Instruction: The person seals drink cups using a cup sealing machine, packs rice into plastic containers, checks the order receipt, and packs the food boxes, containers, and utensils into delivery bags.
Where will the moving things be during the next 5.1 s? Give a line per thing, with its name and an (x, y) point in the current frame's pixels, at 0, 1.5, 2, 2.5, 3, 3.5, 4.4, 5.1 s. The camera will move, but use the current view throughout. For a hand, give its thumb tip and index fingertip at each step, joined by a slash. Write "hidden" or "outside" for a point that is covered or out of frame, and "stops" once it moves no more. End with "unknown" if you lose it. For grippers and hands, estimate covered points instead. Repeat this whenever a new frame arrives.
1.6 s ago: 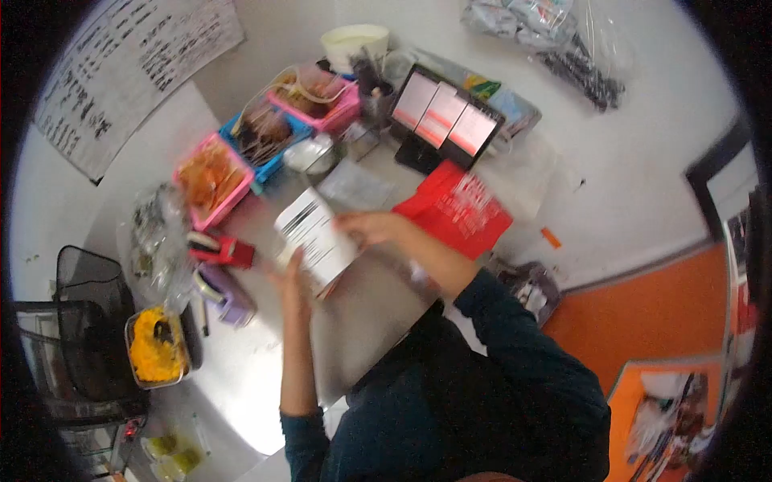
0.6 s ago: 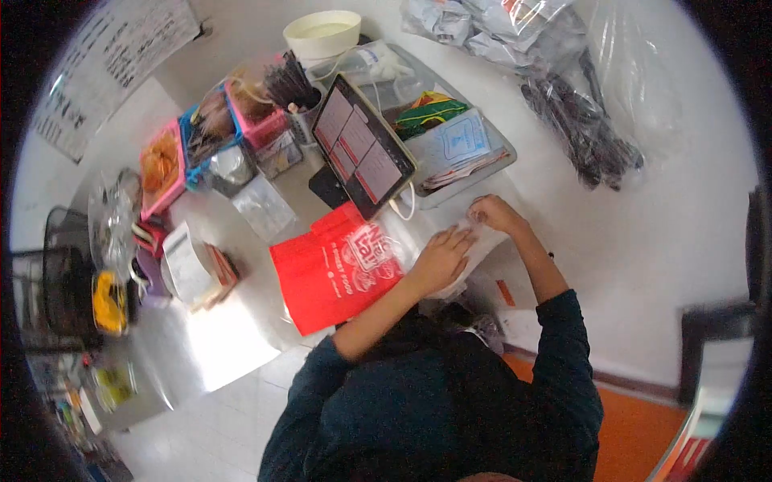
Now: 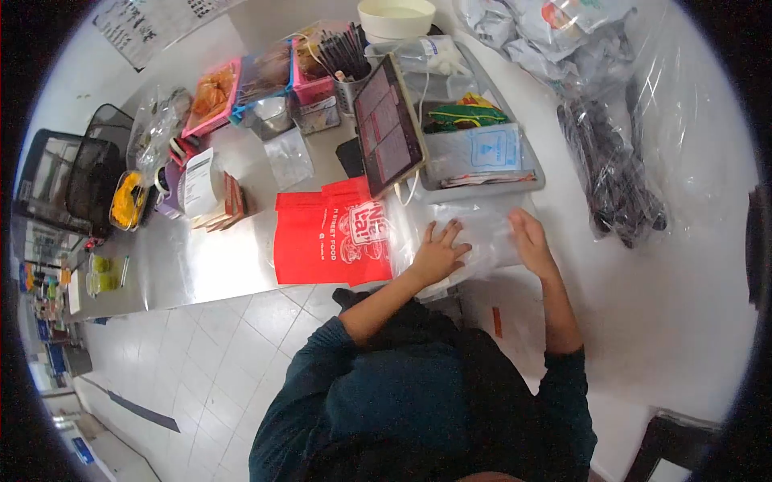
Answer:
large clear plastic bag: (473, 241) (171, 291) (201, 277) (153, 273) (209, 265) (221, 257) (447, 106) (273, 102)
left hand: (460, 262)/(465, 244) (197, 314)/(192, 316) (192, 298)/(198, 304) (161, 291)/(140, 273) (175, 284)/(159, 260) (242, 291)/(245, 258) (282, 250)/(283, 221) (274, 228)/(273, 221)
right hand: (512, 223)/(509, 227) (191, 304)/(191, 305) (262, 219)/(268, 223) (193, 249)/(203, 232) (267, 279)/(262, 266) (268, 279)/(255, 258) (457, 134)/(463, 125) (288, 250)/(294, 244)

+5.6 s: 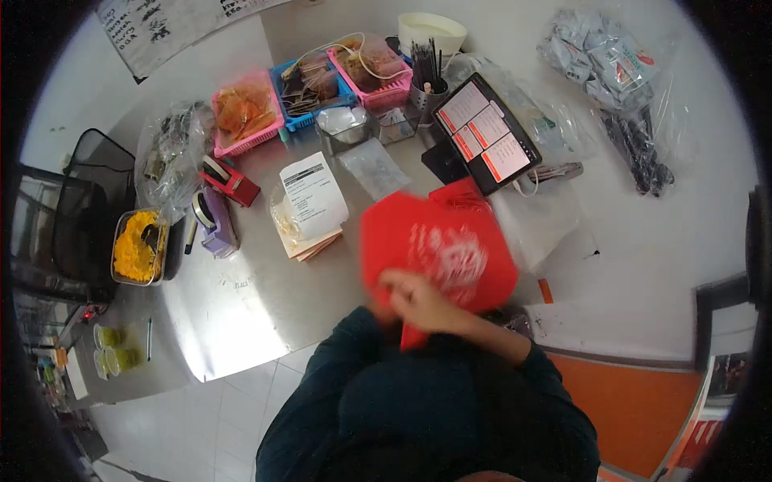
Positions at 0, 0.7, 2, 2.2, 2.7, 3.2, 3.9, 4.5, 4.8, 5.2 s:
red printed tote bag: (439, 255) (591, 247) (309, 320) (307, 324) (241, 341) (207, 346) (179, 351) (199, 320) (232, 322) (263, 338)
red printed tote bag: (461, 195) (461, 195) (444, 194) (426, 222) stops
left hand: (450, 260)/(450, 250) (488, 248)/(498, 248) (265, 372)/(232, 354) (268, 373)/(244, 358) (194, 371)/(192, 366) (170, 395)/(170, 367) (120, 395)/(103, 403) (187, 331)/(179, 312) (194, 334)/(187, 306) (220, 376)/(198, 353)
right hand: (394, 299)/(384, 294) (500, 194)/(492, 181) (398, 198)/(405, 178) (347, 257)/(349, 252) (245, 320)/(241, 309) (200, 298)/(212, 308) (171, 280)/(167, 281) (177, 262)/(188, 261) (234, 342)/(230, 335) (308, 329)/(311, 326)

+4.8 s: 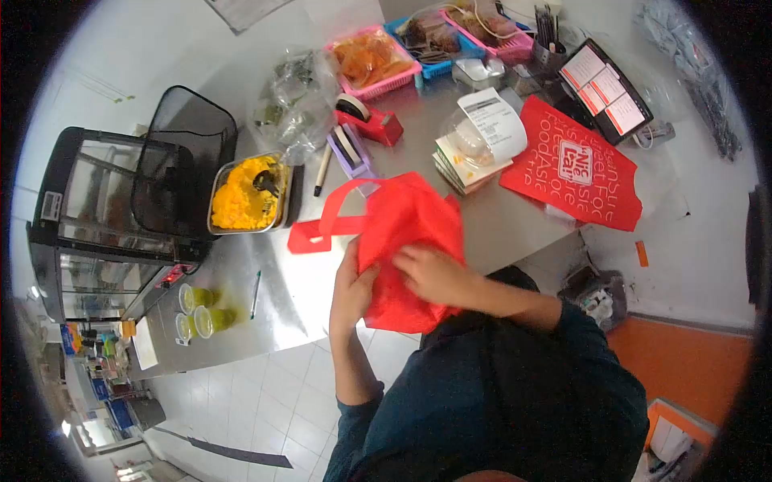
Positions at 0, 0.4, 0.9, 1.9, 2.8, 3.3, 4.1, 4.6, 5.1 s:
stack of food boxes with receipt: (480, 139) (480, 139) (480, 139) (485, 116) (510, 209) (505, 212) (487, 193) (520, 186) (525, 177)
red printed tote bag: (408, 251) (452, 263) (498, 241) (520, 214) (510, 239) (500, 220) (492, 179) (503, 189) (534, 186)
left hand: (361, 266)/(353, 233) (445, 294)/(430, 262) (474, 263)/(483, 239) (462, 99)/(470, 114) (459, 195)/(467, 201) (459, 172)/(457, 166) (489, 199)/(468, 166) (543, 204)/(529, 160) (550, 195)/(521, 151)
right hand: (416, 270)/(410, 264) (486, 258)/(485, 256) (543, 234)/(522, 225) (512, 102)/(484, 116) (532, 212)/(512, 194) (526, 216)/(509, 185) (512, 195)/(506, 174) (523, 142)/(517, 137) (589, 204)/(579, 184)

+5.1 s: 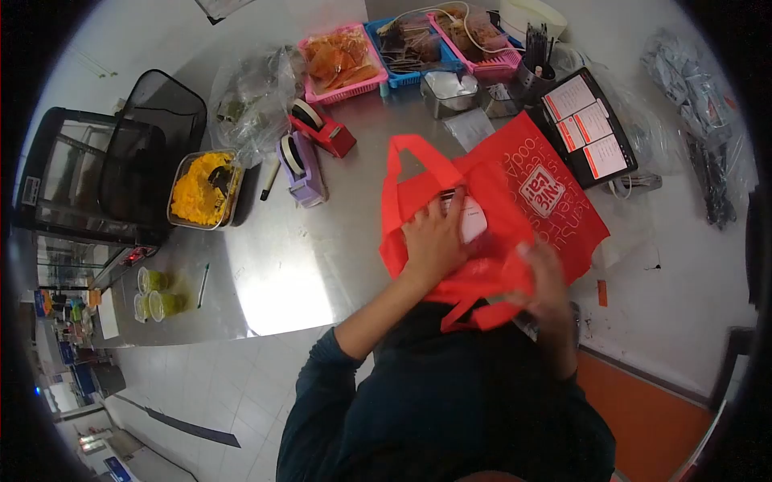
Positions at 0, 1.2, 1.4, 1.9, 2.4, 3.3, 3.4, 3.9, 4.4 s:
stack of food boxes with receipt: (462, 218) (401, 145) stops
red printed tote bag: (456, 239) (397, 158) (392, 145) (400, 159) (400, 159) (400, 159) (400, 159) (400, 159) (391, 152)
small clear plastic bag: hidden (453, 82) (453, 82) (442, 82) (377, 28) (338, 92) (317, 119) (325, 144) (344, 155)
left hand: (482, 244)/(459, 192) (354, 128)/(355, 105) (342, 122)/(323, 96) (347, 122)/(333, 106) (358, 36)/(350, 31) (380, 164)/(375, 148) (375, 179)/(374, 163) (325, 157)/(321, 145) (339, 155)/(332, 147)
right hand: (510, 275)/(507, 248) (477, 162)/(485, 142) (501, 75)/(498, 69) (444, 76)/(445, 76) (423, 43)/(428, 39) (373, 104)/(358, 102) (366, 147)/(348, 146) (359, 161)/(358, 164) (363, 165)/(368, 162)

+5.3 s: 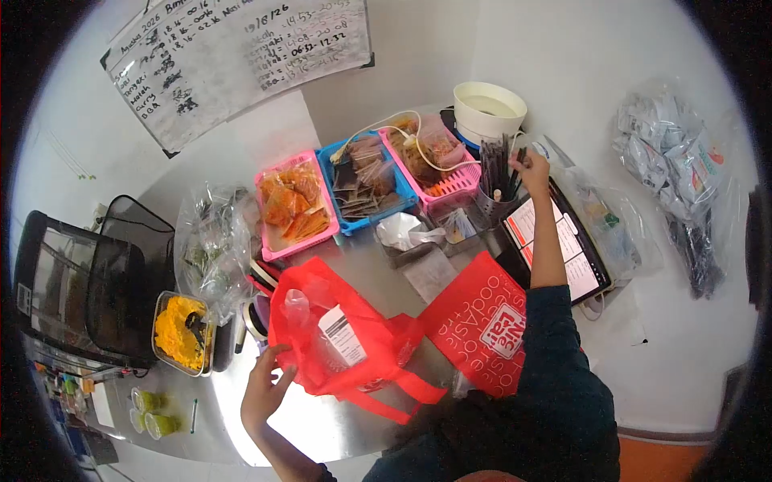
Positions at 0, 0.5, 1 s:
red printed tote bag: (340, 335) (344, 333) (367, 393)
black wrapped utensils: (516, 171) (534, 145) (383, 248)
left hand: (295, 369)/(286, 349) (300, 372)/(292, 351) (348, 308)/(316, 254)
right hand: (509, 161)/(516, 151) (540, 129)/(540, 128) (406, 228)/(390, 185)

